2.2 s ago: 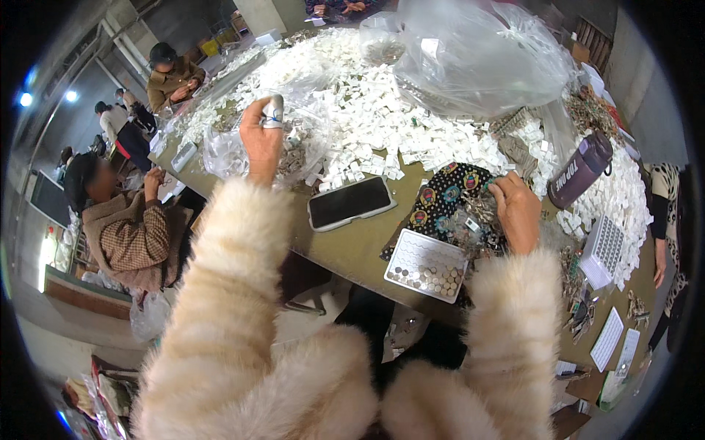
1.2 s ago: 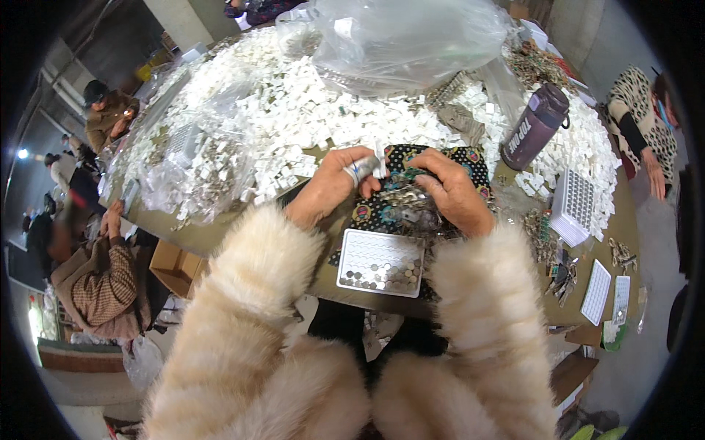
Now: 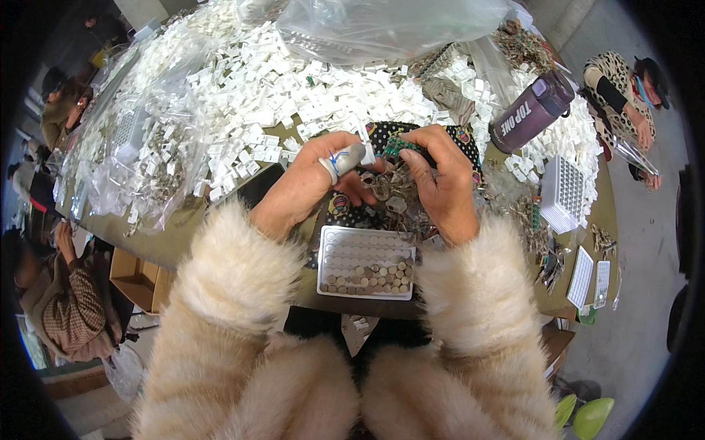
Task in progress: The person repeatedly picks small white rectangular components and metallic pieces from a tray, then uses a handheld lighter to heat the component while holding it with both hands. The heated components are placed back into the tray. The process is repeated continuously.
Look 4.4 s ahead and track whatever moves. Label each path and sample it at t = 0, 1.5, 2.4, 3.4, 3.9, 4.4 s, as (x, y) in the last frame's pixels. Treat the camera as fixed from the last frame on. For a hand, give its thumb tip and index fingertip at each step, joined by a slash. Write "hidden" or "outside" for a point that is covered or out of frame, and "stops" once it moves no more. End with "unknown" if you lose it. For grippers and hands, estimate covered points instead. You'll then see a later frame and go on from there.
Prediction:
small white hinged plastic casing: (365, 147) (368, 156) (343, 129) (338, 131) (360, 164) (357, 165)
green circuit board strip with bunch of wired LEDs: (394, 179) (407, 187) (390, 171) (395, 181) (398, 197) (405, 198)
left hand: (364, 146)/(375, 157) (364, 168)/(376, 158) (345, 140)/(356, 125) (321, 123)/(355, 127) (374, 168)/(379, 166) (379, 166)/(371, 164)
right hand: (405, 154)/(409, 140) (410, 156)/(396, 153) (407, 153)/(404, 135) (406, 154)/(398, 140) (403, 162)/(395, 147) (412, 156)/(398, 148)

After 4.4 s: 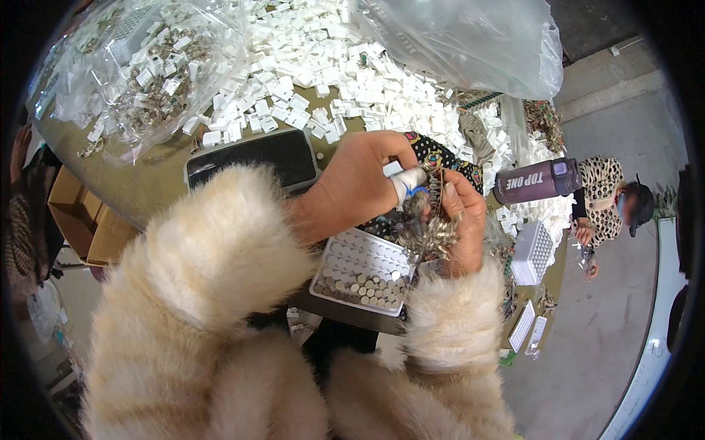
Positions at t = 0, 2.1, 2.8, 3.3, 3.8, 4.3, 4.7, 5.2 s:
small white hinged plastic casing: (394, 169) hidden hidden hidden hidden (386, 187) (389, 199) (431, 170)
green circuit board strip with bunch of wired LEDs: (427, 220) (433, 222) (417, 216) (438, 199) (444, 205) (408, 222) (394, 235) (429, 223)
left hand: (416, 180)/(410, 176) (404, 186)/(417, 177) (396, 189)/(396, 202) (405, 178)/(403, 187) (392, 122)/(402, 130) (413, 141)/(416, 149) (415, 150)/(411, 139) (424, 157)/(438, 158)
right hand: (448, 182)/(433, 169) (444, 185)/(428, 175) (431, 208)/(430, 188) (460, 182)/(472, 167) (462, 182)/(462, 169) (415, 204)/(414, 171) (397, 217)/(395, 184) (448, 192)/(432, 175)

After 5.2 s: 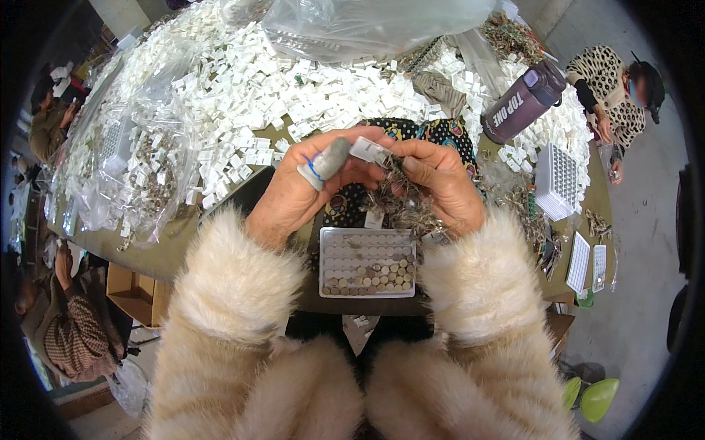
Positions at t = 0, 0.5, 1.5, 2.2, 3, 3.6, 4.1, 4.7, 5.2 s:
small white hinged plastic casing: (370, 151) (354, 147) (352, 144) (367, 149) (357, 149) (360, 142) (376, 142) (349, 151) (353, 154)
green circuit board strip with bunch of wired LEDs: (400, 198) (385, 198) (387, 185) (383, 196) (368, 204) (384, 199) stops
left hand: (349, 145)/(379, 135) (359, 165)/(372, 146) (345, 141)/(360, 146) (362, 173)/(374, 170) (355, 167)/(365, 171) (357, 167)/(373, 150) (386, 167)/(384, 152) (364, 158)/(372, 150) (361, 163)/(370, 150)
right hand: (404, 161)/(385, 152) (387, 169)/(377, 151) (395, 162)/(390, 143) (382, 179)/(385, 163) (375, 176)/(376, 167) (390, 160)/(388, 136) (402, 160)/(402, 161) (396, 173)/(398, 172) (388, 165)/(390, 168)

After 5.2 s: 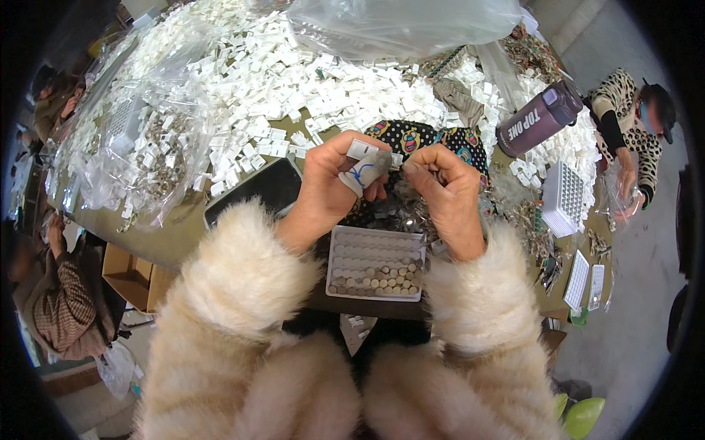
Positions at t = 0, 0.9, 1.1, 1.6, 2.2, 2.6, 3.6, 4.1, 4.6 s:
small white hinged plastic casing: (372, 154) (384, 144) (388, 138) (390, 143) (393, 146) hidden hidden hidden hidden
left hand: (379, 163)/(390, 151) (379, 164)/(391, 155) (380, 166)/(390, 152) (386, 159)/(397, 150) (379, 155)/(391, 145) (369, 130)/(380, 128) (360, 146)/(370, 127) (338, 143)/(345, 127) (347, 149)/(356, 135)
right hand: (406, 168)/(408, 171) (389, 179)/(389, 140) (398, 170)/(392, 136) (405, 168)/(386, 134) (406, 170)/(388, 150) (350, 280)/(349, 274) (340, 302)/(342, 296) (323, 290)/(328, 286) (321, 280)/(325, 275)

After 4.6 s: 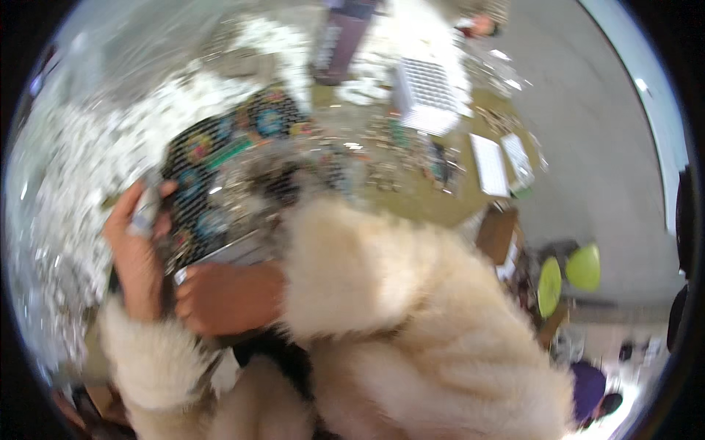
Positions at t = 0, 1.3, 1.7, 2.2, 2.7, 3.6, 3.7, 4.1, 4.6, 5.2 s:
small white hinged plastic casing: hidden (181, 158) (189, 160) (160, 167) (173, 156) (179, 167) (187, 167) (197, 168) (178, 189) (164, 184)
left hand: (154, 195)/(158, 175) (187, 199)/(195, 180) (192, 200)/(198, 182) (161, 182)/(168, 173) (178, 187)/(184, 171) (195, 197)/(194, 185) (193, 197)/(194, 186) (189, 204)/(205, 193) (160, 203)/(179, 188) (131, 210)/(171, 175)
right hand: (212, 321)/(213, 315) (202, 175)/(190, 166) (201, 177)/(194, 171) (225, 302)/(215, 299) (196, 234)/(185, 226) (194, 177)/(187, 174) (199, 164)/(193, 161) (198, 173)/(189, 157) (191, 199)/(176, 185) (198, 178)/(182, 161)

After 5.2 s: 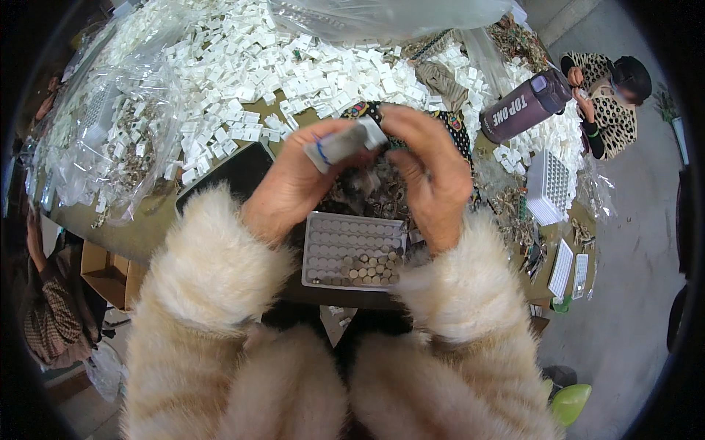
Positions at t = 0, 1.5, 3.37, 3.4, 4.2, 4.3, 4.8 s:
small white hinged plastic casing: (371, 133) (376, 150) (368, 138) (365, 133) (376, 147) (370, 140) (378, 150)
left hand: (337, 131)/(368, 129) (366, 151)/(375, 154) (349, 135)/(367, 141) (350, 135)/(368, 139) (361, 145)/(374, 144) (356, 138)/(372, 140) (364, 153)/(379, 148)
right hand: (391, 149)/(395, 128) (391, 146)/(393, 139) (391, 150)/(398, 141) (392, 150)/(399, 141) (395, 143)/(399, 135) (397, 148)/(395, 140) (384, 153)/(396, 142)

